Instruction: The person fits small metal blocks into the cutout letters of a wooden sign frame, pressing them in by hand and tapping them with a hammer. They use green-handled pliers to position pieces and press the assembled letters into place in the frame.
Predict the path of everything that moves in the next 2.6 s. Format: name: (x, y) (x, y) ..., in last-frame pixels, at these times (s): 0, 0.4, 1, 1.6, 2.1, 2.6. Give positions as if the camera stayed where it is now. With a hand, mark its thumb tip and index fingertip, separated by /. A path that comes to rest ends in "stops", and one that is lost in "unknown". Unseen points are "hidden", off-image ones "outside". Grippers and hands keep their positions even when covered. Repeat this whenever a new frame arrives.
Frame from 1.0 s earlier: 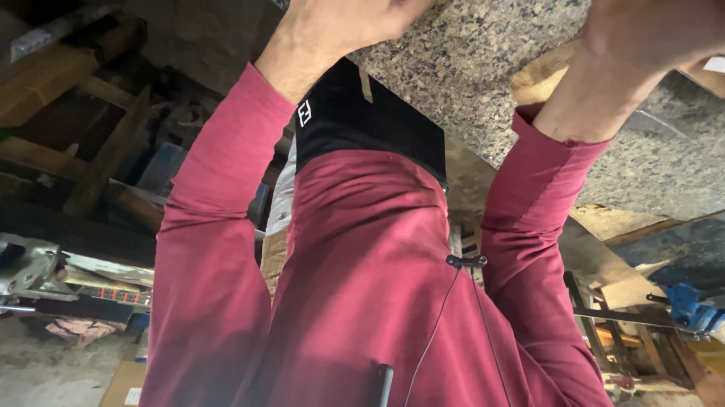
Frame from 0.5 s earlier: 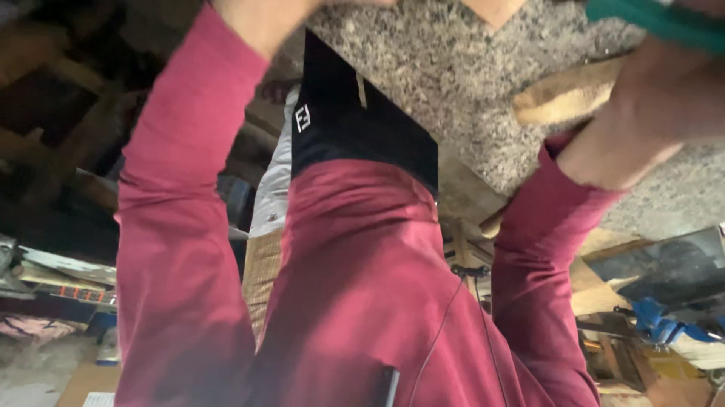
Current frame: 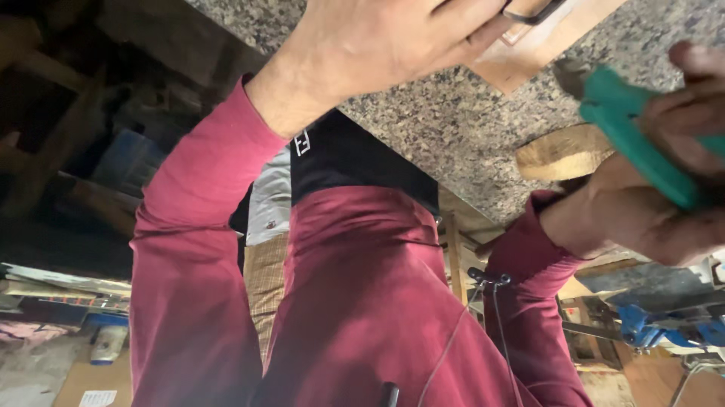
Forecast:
green-handled pliers: (634, 124) (650, 118) (679, 69) (670, 77) (671, 69) (674, 59)
right hand: outside/(674, 129) outside outside outside/(699, 96) outside/(693, 87) outside/(702, 90)

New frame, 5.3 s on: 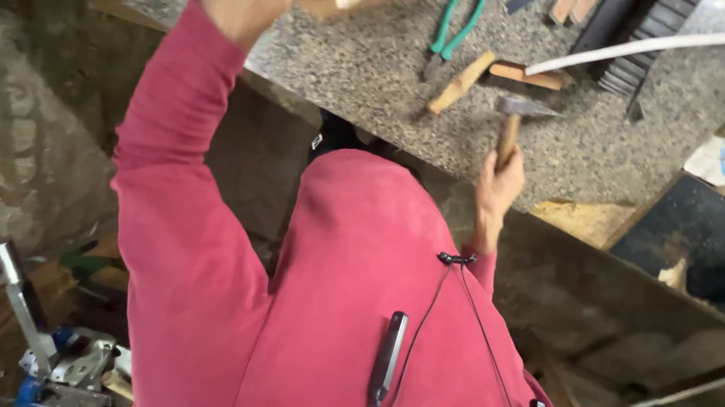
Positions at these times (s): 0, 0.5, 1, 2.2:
wooden-handled hammer: (510, 131) (422, 60) (404, 26) (459, 85)
right hand: (494, 151)/(512, 142) (414, 76)/(415, 81) (394, 31)/(390, 44) (435, 86)/(431, 98)

